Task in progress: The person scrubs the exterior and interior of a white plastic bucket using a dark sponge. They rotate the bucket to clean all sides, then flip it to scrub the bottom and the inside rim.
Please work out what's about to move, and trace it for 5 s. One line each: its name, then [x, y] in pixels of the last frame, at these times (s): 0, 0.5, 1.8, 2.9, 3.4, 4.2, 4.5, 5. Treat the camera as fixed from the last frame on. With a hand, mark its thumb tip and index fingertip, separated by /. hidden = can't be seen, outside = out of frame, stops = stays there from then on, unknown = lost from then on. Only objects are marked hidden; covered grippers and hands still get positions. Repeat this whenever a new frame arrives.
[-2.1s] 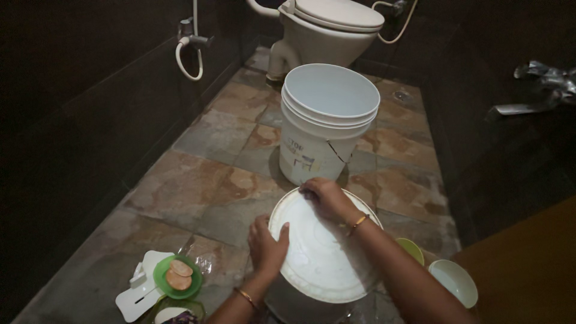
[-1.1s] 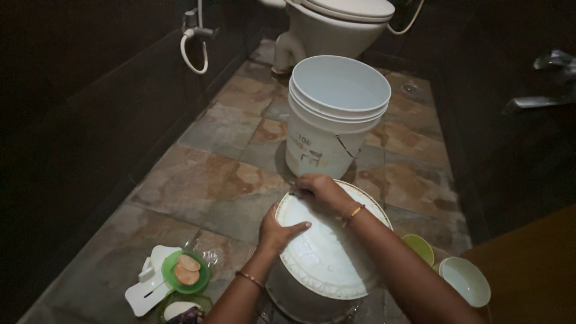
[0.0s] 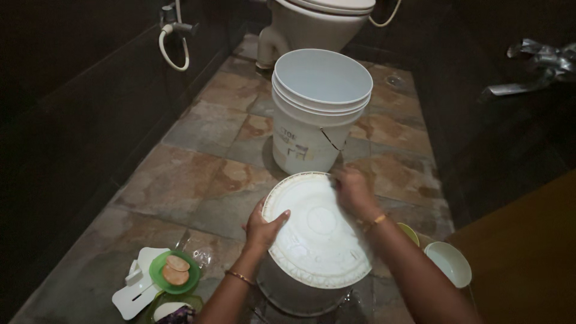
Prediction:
plain white plastic bucket: [313, 246] [314, 246] [316, 242] [324, 241] [324, 241] [304, 244] [314, 232] [318, 220]
dark scrubbing sponge: [334, 183] [299, 182] [337, 240] [384, 232] [381, 235] [395, 245] [390, 243] [394, 237]
left hand: [289, 214]/[273, 197] [288, 214]/[271, 194] [281, 206]/[268, 199] [378, 242]/[375, 236] [366, 238]/[366, 235] [257, 255]/[265, 262] [258, 247]/[259, 257] [274, 196]/[267, 200]
right hand: [336, 182]/[332, 180] [305, 180]/[303, 178] [334, 242]/[335, 241] [410, 226]/[396, 224] [396, 233]/[389, 224] [381, 250]/[396, 253] [381, 255]/[388, 255] [385, 246]/[385, 246]

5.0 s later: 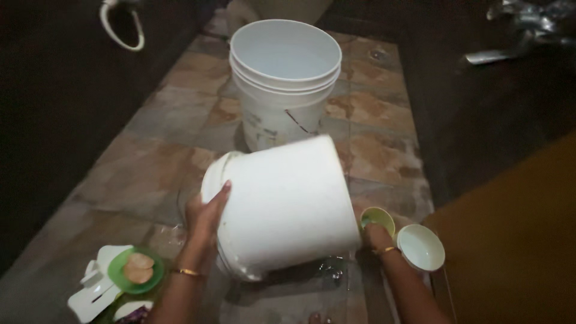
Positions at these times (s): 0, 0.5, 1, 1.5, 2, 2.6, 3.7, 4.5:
plain white plastic bucket: [281, 207] [265, 229] [269, 240] [259, 249] [258, 246] [252, 241] [258, 247] [246, 244]
dark scrubbing sponge: [367, 219] [370, 213] [346, 203] [318, 186] [291, 185] [279, 193] [273, 206] [278, 184]
left hand: [228, 185]/[224, 190] [256, 188]/[227, 179] [246, 169]/[237, 180] [254, 179]/[239, 196] [249, 177]/[239, 186] [239, 181]/[233, 195] [240, 192]/[235, 206] [226, 190]/[225, 204]
right hand: [360, 228]/[360, 228] [371, 215]/[370, 208] [350, 204]/[348, 198] [318, 192]/[316, 172] [299, 195]/[289, 188] [276, 194]/[275, 189] [269, 203]/[275, 201] [265, 179]/[269, 178]

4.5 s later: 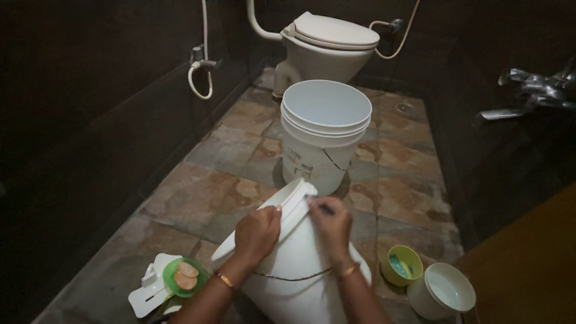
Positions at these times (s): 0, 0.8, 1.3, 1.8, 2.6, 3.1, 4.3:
plain white plastic bucket: [290, 256] [292, 254] [309, 259] [307, 249] [293, 248] [297, 247] [298, 257]
dark scrubbing sponge: [320, 206] [324, 203] [327, 204] [352, 200] [315, 237] [326, 222] [342, 200]
left hand: [279, 207]/[275, 219] [280, 206]/[278, 223] [279, 223]/[278, 238] [280, 233]/[273, 245] [300, 203]/[287, 218] [305, 204]/[290, 224] [299, 236]/[277, 240]
right hand: [310, 200]/[313, 200] [312, 199]/[314, 202] [316, 199]/[317, 202] [343, 195]/[341, 195] [304, 231]/[308, 229] [314, 216]/[317, 220] [339, 197]/[338, 194]

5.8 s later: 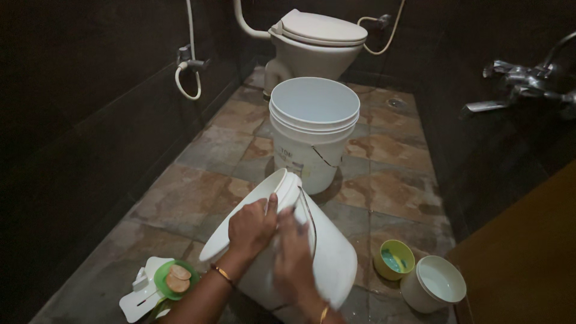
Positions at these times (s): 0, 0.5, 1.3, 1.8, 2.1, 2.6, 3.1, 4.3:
dark scrubbing sponge: [293, 216] [289, 214] [294, 219] [313, 208] [303, 214] [315, 213] [306, 227] [308, 229]
left hand: [274, 198]/[269, 216] [279, 200]/[274, 219] [274, 212]/[261, 230] [283, 199]/[274, 212] [285, 196]/[280, 210] [286, 195]/[280, 209] [283, 195]/[278, 208] [290, 186]/[288, 215]
right hand: [281, 245]/[287, 212] [284, 248]/[284, 216] [302, 235]/[290, 210] [311, 214]/[311, 197] [292, 221]/[292, 212] [314, 198]/[313, 199] [305, 211]/[306, 210] [308, 209]/[310, 215]

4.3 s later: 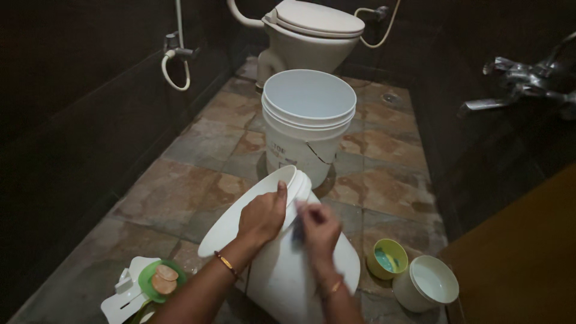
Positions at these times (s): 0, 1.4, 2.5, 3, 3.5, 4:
dark scrubbing sponge: [301, 227] [298, 235] [290, 239] [291, 221] [311, 177] hidden
left hand: [282, 182]/[280, 212] [292, 200]/[278, 216] [282, 194]/[275, 218] [291, 176]/[294, 188] [297, 185]/[289, 208] [287, 198]/[276, 205]
right hand: [301, 206]/[303, 212] [300, 215]/[303, 217] [290, 220]/[293, 220] [269, 241]/[287, 218] [309, 188]/[316, 174] [314, 185]/[313, 173]

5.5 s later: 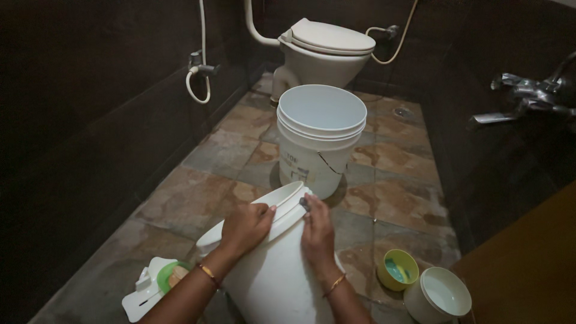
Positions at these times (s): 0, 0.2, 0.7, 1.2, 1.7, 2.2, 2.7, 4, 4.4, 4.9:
plain white plastic bucket: [273, 255] [273, 254] [275, 252] [279, 252] [288, 264] [289, 265] [286, 260] [281, 244] [278, 247] [281, 252]
dark scrubbing sponge: [304, 204] [289, 217] [293, 215] [307, 211] [320, 237] [322, 238] [343, 242] [301, 206] [292, 210] [339, 217]
left hand: [274, 209]/[268, 218] [278, 202]/[269, 215] [274, 202]/[266, 214] [293, 198]/[283, 218] [307, 189]/[301, 209] [302, 181]/[297, 201] [306, 187]/[292, 199] [292, 190]/[283, 202] [285, 194]/[277, 202] [270, 201]/[261, 214]
right hand: [307, 215]/[304, 196] [292, 246]/[283, 217] [301, 229]/[295, 207] [307, 232]/[308, 209] [308, 248]/[325, 226] [315, 253]/[324, 232] [353, 244]/[343, 234] [306, 216]/[304, 199] [292, 229]/[289, 210] [329, 215]/[326, 207]

